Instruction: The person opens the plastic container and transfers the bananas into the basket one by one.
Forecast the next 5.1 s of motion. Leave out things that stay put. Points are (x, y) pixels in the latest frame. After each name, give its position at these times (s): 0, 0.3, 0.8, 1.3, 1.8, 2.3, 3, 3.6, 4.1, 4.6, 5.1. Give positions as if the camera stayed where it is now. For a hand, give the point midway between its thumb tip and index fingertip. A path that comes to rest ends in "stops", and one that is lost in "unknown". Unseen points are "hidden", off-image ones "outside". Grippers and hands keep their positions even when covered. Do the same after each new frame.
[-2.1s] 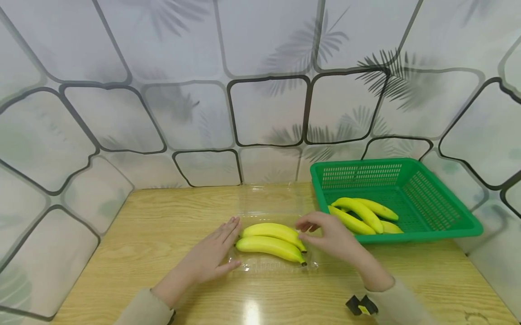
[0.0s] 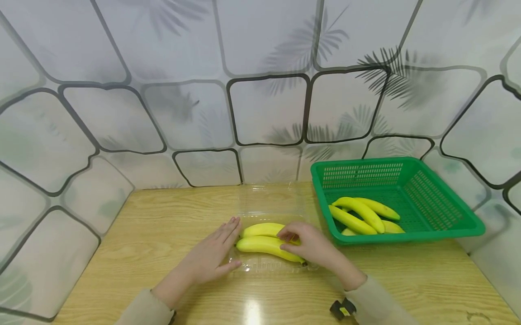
yellow banana: (271, 246) (271, 246) (271, 246) (270, 245) (270, 245) (271, 247) (270, 248) (271, 247) (271, 244) (274, 237) (280, 226)
right hand: (279, 243) (278, 243) (276, 244) (275, 247) (276, 249) (276, 249) (278, 249) (278, 249) (279, 246) (283, 240) (289, 229)

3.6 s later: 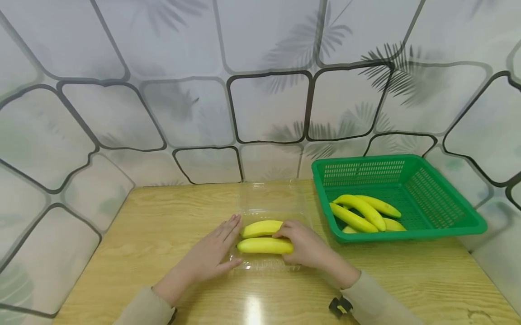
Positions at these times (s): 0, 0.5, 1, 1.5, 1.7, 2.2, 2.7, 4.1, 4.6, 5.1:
yellow banana: (272, 246) (272, 242) (275, 236) (282, 225) (286, 220) (297, 213) (311, 206) (349, 194) (363, 195) (372, 197)
right hand: (279, 247) (280, 244) (284, 238) (291, 227) (295, 223) (306, 216) (319, 210) (356, 201) (369, 201) (377, 204)

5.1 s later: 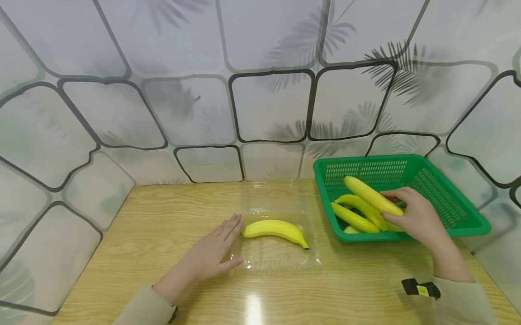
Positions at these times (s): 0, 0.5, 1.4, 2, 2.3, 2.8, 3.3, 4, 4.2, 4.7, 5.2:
right hand: (379, 204) (382, 207) (387, 206) (386, 206) (383, 205) (376, 204) (365, 204) (352, 206) (350, 207) (341, 210) (332, 213)

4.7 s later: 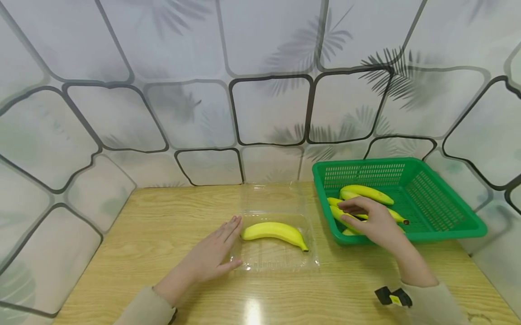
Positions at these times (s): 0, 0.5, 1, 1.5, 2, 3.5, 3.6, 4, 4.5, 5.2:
right hand: (339, 212) (331, 215) (326, 218) (320, 220) (313, 222) (288, 227) (285, 228) (282, 228) (276, 227) (274, 226)

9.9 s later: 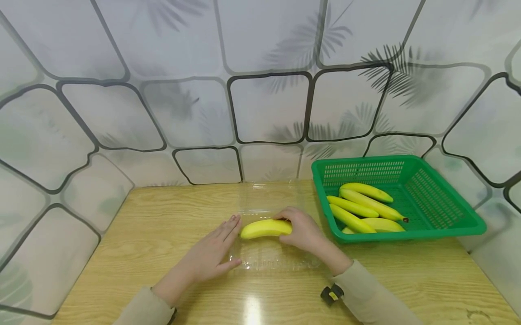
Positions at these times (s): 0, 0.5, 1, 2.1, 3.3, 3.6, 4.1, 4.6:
yellow banana: (275, 227) (277, 225) (279, 223) (286, 211) (312, 200) (321, 198) (333, 195) (343, 194)
right hand: (277, 228) (280, 225) (283, 224) (292, 212) (319, 203) (327, 200) (339, 199) (349, 198)

